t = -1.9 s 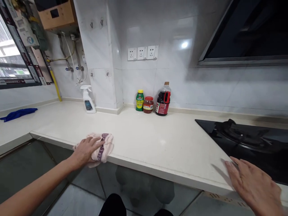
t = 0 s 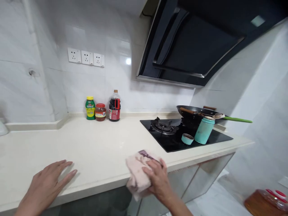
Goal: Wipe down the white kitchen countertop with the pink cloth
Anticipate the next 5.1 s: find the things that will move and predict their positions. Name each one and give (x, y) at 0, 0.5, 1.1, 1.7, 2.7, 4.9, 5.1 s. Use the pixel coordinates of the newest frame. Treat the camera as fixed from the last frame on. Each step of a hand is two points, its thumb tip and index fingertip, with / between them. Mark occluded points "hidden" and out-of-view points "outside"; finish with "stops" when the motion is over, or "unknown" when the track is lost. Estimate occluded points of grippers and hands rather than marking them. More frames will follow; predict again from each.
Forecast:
pink cloth: (142, 172) (181, 160) (94, 190) (151, 172) (78, 197) (39, 215) outside
left hand: (72, 174)/(72, 166) (73, 173)/(71, 165) (72, 172)/(72, 166) (73, 173)/(73, 167) outside outside/(45, 190) (24, 201)/(37, 181)
right hand: (146, 179)/(144, 170) (185, 168)/(181, 158) (91, 191)/(90, 181) (158, 179)/(151, 167) (77, 209)/(68, 192) (121, 169)/(122, 161) (121, 167)/(122, 161)

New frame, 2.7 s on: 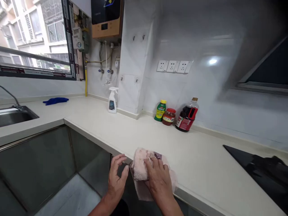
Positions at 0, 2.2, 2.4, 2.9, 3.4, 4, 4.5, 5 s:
pink cloth: (149, 170) (130, 162) (125, 159) (134, 144) (135, 148) (134, 148) (132, 147) (124, 145)
left hand: (126, 165)/(128, 160) (126, 161)/(133, 151) (128, 149)/(132, 143) (132, 149)/(140, 138) (134, 159)/(134, 148) (128, 133)/(129, 134) (125, 133)/(121, 131) (107, 126)/(105, 122)
right hand: (147, 178)/(144, 161) (190, 179)/(189, 173) (190, 177)/(189, 172) (190, 176)/(188, 172) (190, 176)/(189, 172) (190, 176)/(189, 172) (192, 176)/(189, 171) (135, 163)/(130, 156)

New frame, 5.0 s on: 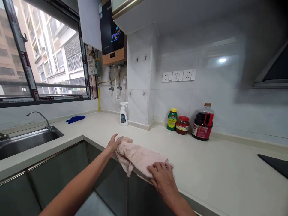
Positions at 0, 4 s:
pink cloth: (140, 158) (163, 133)
left hand: (123, 139)/(120, 135) (170, 129)/(166, 127)

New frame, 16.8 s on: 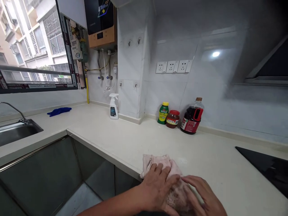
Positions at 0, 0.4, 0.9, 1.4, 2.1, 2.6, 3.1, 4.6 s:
pink cloth: (165, 177) (158, 174) (125, 162) (164, 181) outside outside outside (176, 139)
left hand: outside/(177, 176) (121, 143)/(121, 141) (117, 138)/(116, 139) (120, 140)/(117, 139) unknown

